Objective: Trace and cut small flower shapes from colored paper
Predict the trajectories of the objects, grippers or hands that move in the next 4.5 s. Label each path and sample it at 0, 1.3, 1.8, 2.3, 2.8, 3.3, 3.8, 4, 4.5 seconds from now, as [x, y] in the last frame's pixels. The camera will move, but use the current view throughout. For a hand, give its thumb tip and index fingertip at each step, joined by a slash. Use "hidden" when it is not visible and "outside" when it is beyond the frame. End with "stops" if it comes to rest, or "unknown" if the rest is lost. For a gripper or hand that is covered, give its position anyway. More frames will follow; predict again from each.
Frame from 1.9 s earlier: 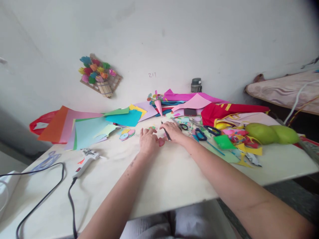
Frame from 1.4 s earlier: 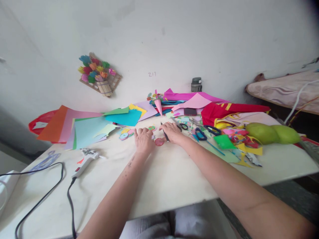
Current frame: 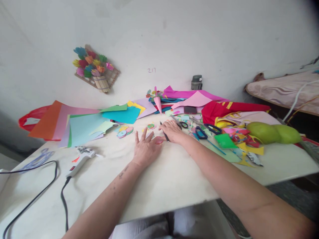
black pen: [164, 133] [164, 135] [164, 135] [170, 121] [168, 121] [164, 121] [162, 123] stops
left hand: [160, 145]/[159, 138] [163, 152]/[155, 137] [167, 154]/[163, 142] stops
right hand: [158, 138]/[159, 130] [157, 135]/[156, 135] [160, 135]/[156, 132] [159, 127]/[161, 129] [159, 129]/[160, 130] [155, 132]/[156, 133] stops

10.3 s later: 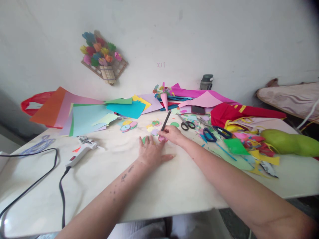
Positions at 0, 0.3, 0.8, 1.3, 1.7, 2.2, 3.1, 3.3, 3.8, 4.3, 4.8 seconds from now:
right hand: [157, 133]/[160, 135] [157, 132]/[160, 134] [158, 131]/[159, 133] [158, 131]/[160, 133] [158, 131]/[160, 132] [160, 127]/[161, 129] [157, 134]/[160, 136] stops

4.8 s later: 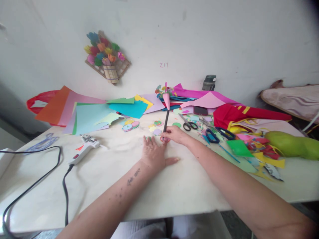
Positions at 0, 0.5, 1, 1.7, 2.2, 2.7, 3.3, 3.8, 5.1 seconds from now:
black pen: [166, 122] [166, 122] [167, 122] [168, 122] [175, 116] stops
right hand: [159, 135]/[161, 138] [159, 135]/[161, 138] [159, 134]/[161, 137] [158, 134]/[161, 136] [164, 126]/[165, 129] [167, 128]/[169, 130] stops

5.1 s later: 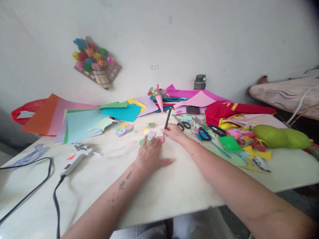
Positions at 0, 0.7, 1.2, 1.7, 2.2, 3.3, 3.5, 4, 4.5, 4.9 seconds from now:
left hand: [172, 160]/[165, 141] [173, 161]/[166, 141] [172, 161]/[166, 141] [173, 161]/[165, 140] [173, 160]/[165, 140] [161, 151]/[164, 141] stops
right hand: [161, 130]/[163, 132] [161, 132]/[162, 134] [161, 132]/[161, 133] [160, 131]/[161, 133] [161, 130]/[163, 133] [159, 135]/[161, 138] stops

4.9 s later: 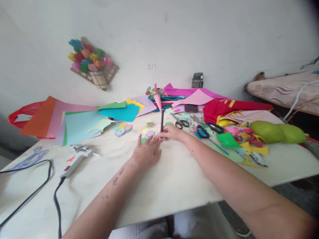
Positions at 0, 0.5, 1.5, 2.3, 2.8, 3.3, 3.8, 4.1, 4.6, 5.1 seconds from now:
left hand: [159, 150]/[164, 141] [159, 150]/[164, 141] [159, 150]/[163, 140] [154, 151]/[154, 133] [154, 151]/[154, 133] [153, 150]/[155, 134] stops
right hand: [157, 135]/[160, 138] [158, 135]/[161, 138] [160, 133]/[162, 136] [154, 136]/[155, 137] stops

